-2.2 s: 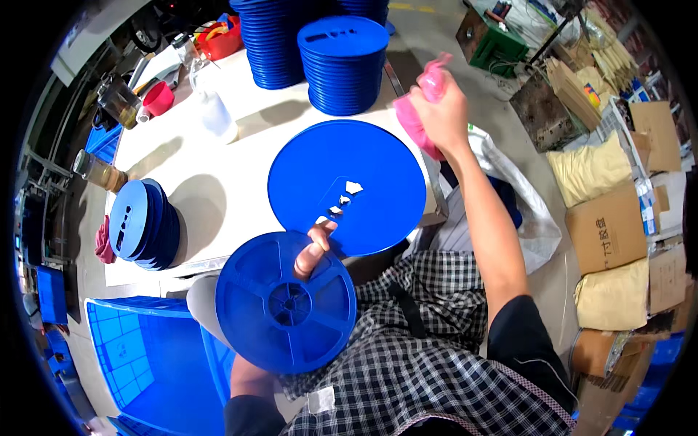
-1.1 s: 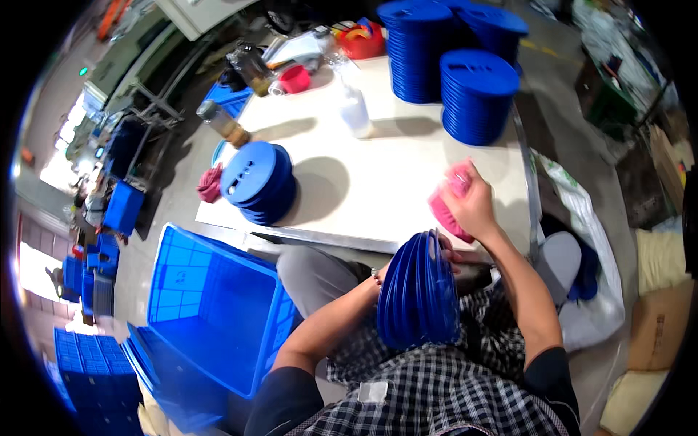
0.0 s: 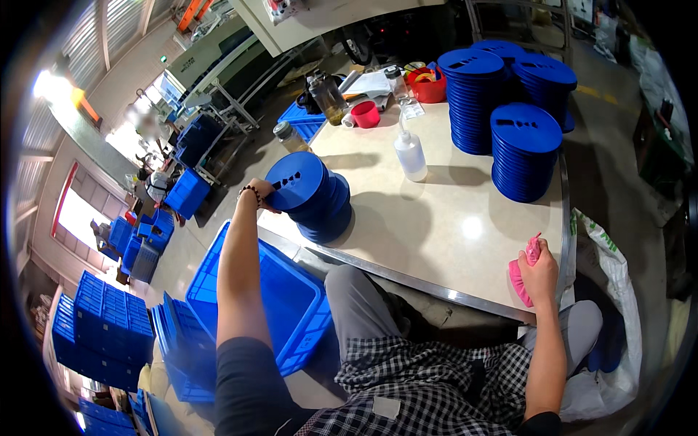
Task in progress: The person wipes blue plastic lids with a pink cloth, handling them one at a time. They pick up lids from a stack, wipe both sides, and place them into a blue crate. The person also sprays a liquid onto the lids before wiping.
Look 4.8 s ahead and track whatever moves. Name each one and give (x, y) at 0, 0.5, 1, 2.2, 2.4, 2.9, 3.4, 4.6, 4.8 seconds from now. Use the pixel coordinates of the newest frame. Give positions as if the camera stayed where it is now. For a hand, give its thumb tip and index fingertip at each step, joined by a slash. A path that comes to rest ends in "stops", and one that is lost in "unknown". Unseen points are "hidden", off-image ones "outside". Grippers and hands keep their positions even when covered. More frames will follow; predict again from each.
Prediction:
pink cloth bundle: (523, 274) (525, 272) (491, 215) stops
bunch of blue plastic lids: (299, 184) (314, 192) (315, 192) (315, 193) (313, 191) (317, 188) (300, 185) (310, 180) (310, 178)
stack of blue plastic lids: (325, 215) (325, 215) (325, 215) (326, 217) (325, 217) (332, 211) (328, 203) (341, 209) (341, 208)
left hand: (286, 189)/(279, 193) (292, 194)/(286, 197) (298, 190)/(300, 193) (288, 196)/(313, 198) (290, 193)/(317, 191) (289, 188)/(315, 189) (270, 182)/(292, 181) (281, 174)/(294, 176) (282, 171)/(294, 174)
right hand: (529, 252)/(538, 242) (527, 251)/(535, 240) (451, 207)/(463, 173) (350, 153)/(352, 171) (342, 154)/(332, 173) (347, 154)/(345, 172) (322, 147)/(314, 163) (327, 139)/(325, 144) (326, 138)/(326, 145)

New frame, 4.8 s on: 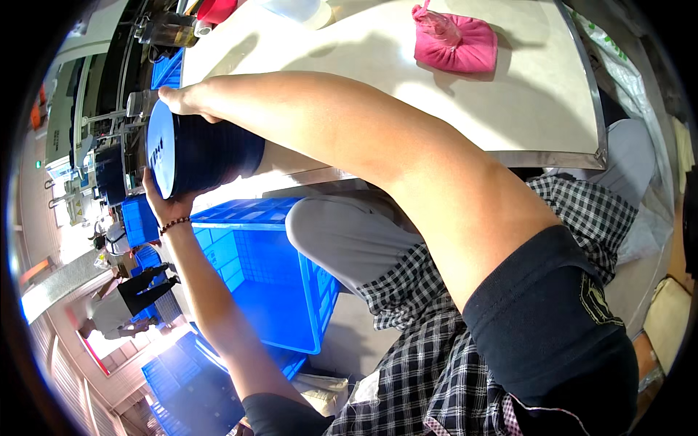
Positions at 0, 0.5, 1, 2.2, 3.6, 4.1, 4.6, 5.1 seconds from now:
pink cloth bundle: (455, 43) (455, 43) (455, 43) (509, 94) (511, 62) (506, 62) (520, 62) (513, 55)
bunch of blue plastic lids: (172, 150) (187, 146) (186, 139) (191, 147) stops
bunch of blue plastic lids: hidden hidden hidden outside outside outside outside (412, 86)
left hand: (148, 167)/(167, 153) (157, 168)/(181, 152) (160, 166)/(191, 152) outside outside outside outside (383, 111)/(393, 105)
right hand: (159, 89)/(173, 94) (180, 81)/(201, 92) (183, 81)/(195, 92) (503, 94)/(495, 68) (508, 67)/(492, 36) (507, 62)/(491, 37) (518, 66)/(509, 46) (514, 63)/(511, 33)

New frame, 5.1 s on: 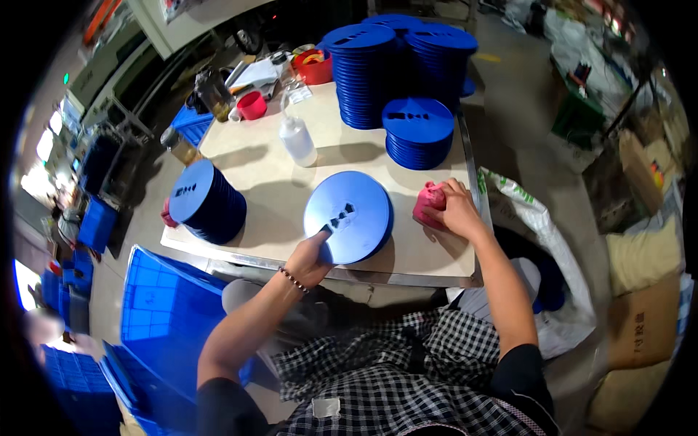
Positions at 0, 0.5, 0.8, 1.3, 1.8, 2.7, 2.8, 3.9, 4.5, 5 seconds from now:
pink cloth bundle: (431, 205) (445, 196) (344, 184) (349, 214) (413, 196) (361, 173) (335, 246) (381, 256) (357, 240) (377, 192)
bunch of blue plastic lids: (349, 217) (371, 224) (368, 237) (371, 232) (377, 228) (373, 229) (368, 219) (349, 233) (357, 213) (348, 247)
left hand: (328, 230)/(337, 229) (358, 249)/(363, 242) (355, 257)/(358, 249) (357, 248)/(360, 238) (357, 248)/(362, 242) (359, 247)/(363, 238) (354, 247)/(359, 236) (363, 264)/(354, 231) (350, 237)/(355, 233) (354, 240)/(374, 226)
right hand: (430, 211)/(435, 188) (431, 192)/(438, 188) (335, 190)/(353, 177) (354, 220)/(367, 212) (408, 207)/(413, 203) (353, 179)/(366, 174) (345, 235)/(351, 226) (371, 271)/(376, 246) (358, 235)/(360, 222) (369, 205)/(377, 189)

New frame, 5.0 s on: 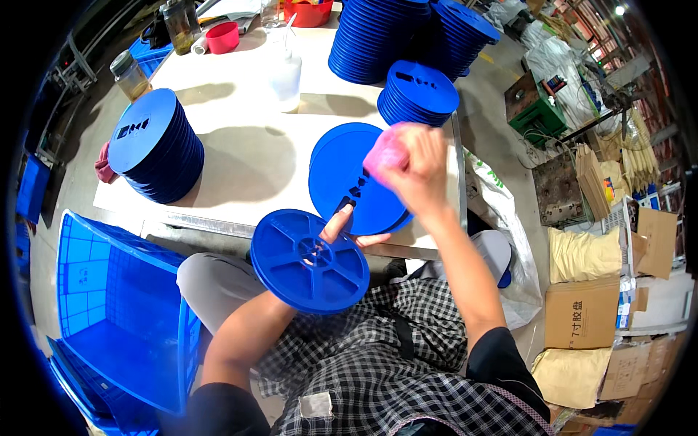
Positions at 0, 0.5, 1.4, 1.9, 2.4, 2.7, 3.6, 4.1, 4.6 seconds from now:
pink cloth bundle: (388, 153) (303, 190) (313, 179) (443, 169) (456, 240) (367, 254) (393, 146) (321, 205) (443, 174)
bunch of blue plastic lids: (340, 213) (361, 228) (356, 232) (352, 199) (355, 198) (357, 196) (340, 229) (361, 253) (350, 235)
left hand: (352, 205)/(369, 190) (363, 214)/(369, 193) (350, 213)/(354, 205) (345, 198)/(349, 186) (353, 197)/(375, 189) (359, 214)/(370, 201) (360, 212)/(367, 217) (372, 227)/(381, 219) (368, 214)/(374, 213)
right hand: (375, 166)/(391, 149) (304, 197)/(312, 176) (317, 188)/(331, 171) (437, 167)/(444, 162) (452, 257)/(441, 246) (354, 268)/(356, 246) (385, 155)/(398, 145) (329, 187)/(344, 175) (442, 175)/(452, 171)

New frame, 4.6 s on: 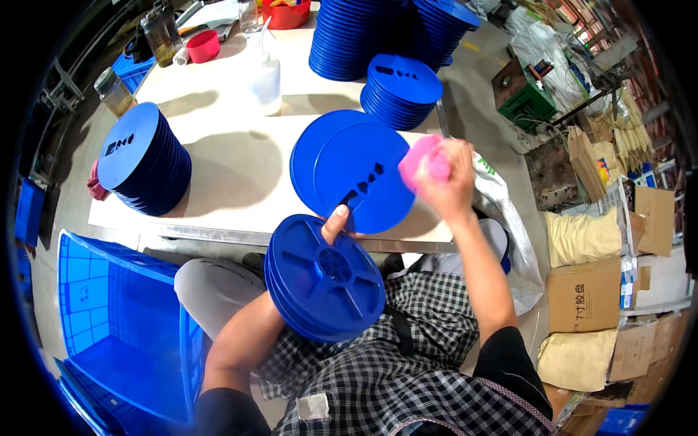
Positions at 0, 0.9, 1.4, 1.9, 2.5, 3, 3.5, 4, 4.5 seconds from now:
pink cloth bundle: (425, 165) (466, 199) (541, 246) (399, 204) (421, 143) (474, 151) (467, 202) (463, 213) (289, 312)
bunch of blue plastic lids: (336, 234) (327, 239) (320, 243) (334, 251) (333, 247) (314, 243) (313, 254) (315, 257) (313, 222)
single blue plastic lid: (364, 178) (368, 176) (532, 181) hidden hidden hidden hidden hidden hidden
left hand: (351, 212)/(359, 210) (340, 207)/(346, 207) (342, 202)/(351, 196) (354, 219)/(360, 205) (352, 204)/(360, 191) (333, 191)/(345, 178) (344, 183)/(355, 172) (342, 194)/(351, 184) (356, 218)/(354, 203)
right hand: (424, 165)/(434, 160) (464, 201)/(441, 184) (528, 242)/(530, 220) (392, 216)/(399, 185) (404, 167)/(412, 151) (467, 139)/(467, 134) (464, 213)/(433, 169) (456, 231)/(427, 188) (290, 296)/(291, 276)

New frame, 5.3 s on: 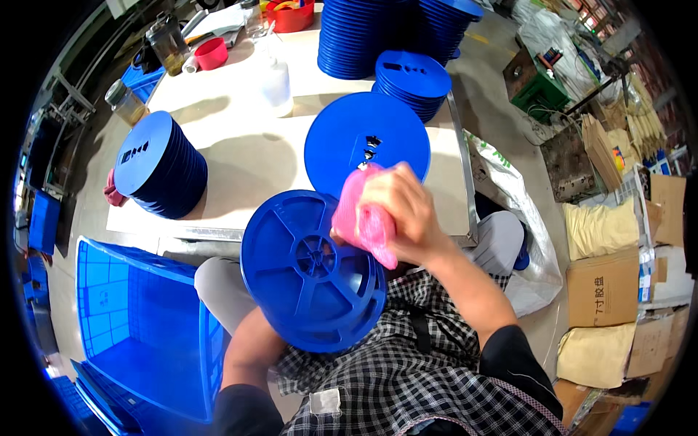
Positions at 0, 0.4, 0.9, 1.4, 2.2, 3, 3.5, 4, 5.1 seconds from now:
pink cloth bundle: (363, 215) (309, 182) (444, 142) (484, 164) (450, 229) (541, 227) (328, 195) (439, 180) (476, 210)
bunch of blue plastic lids: (313, 269) (325, 283) (327, 283) (303, 263) (341, 264) (332, 277) (341, 289) (305, 275) (299, 258)
left hand: (370, 222)/(365, 179) (371, 242)/(371, 207) (380, 234)/(379, 221) (346, 218)/(345, 206) (366, 223)/(368, 211) (364, 236)/(363, 229) (368, 241)/(370, 229) (355, 222)/(356, 217) (341, 224)/(344, 220)
right hand: (361, 207)/(374, 191) (319, 155)/(330, 138) (426, 146)/(438, 136) (481, 152)/(480, 145) (432, 217)/(434, 201) (539, 210)/(551, 201) (336, 169)/(347, 155) (429, 169)/(441, 160) (455, 203)/(448, 145)

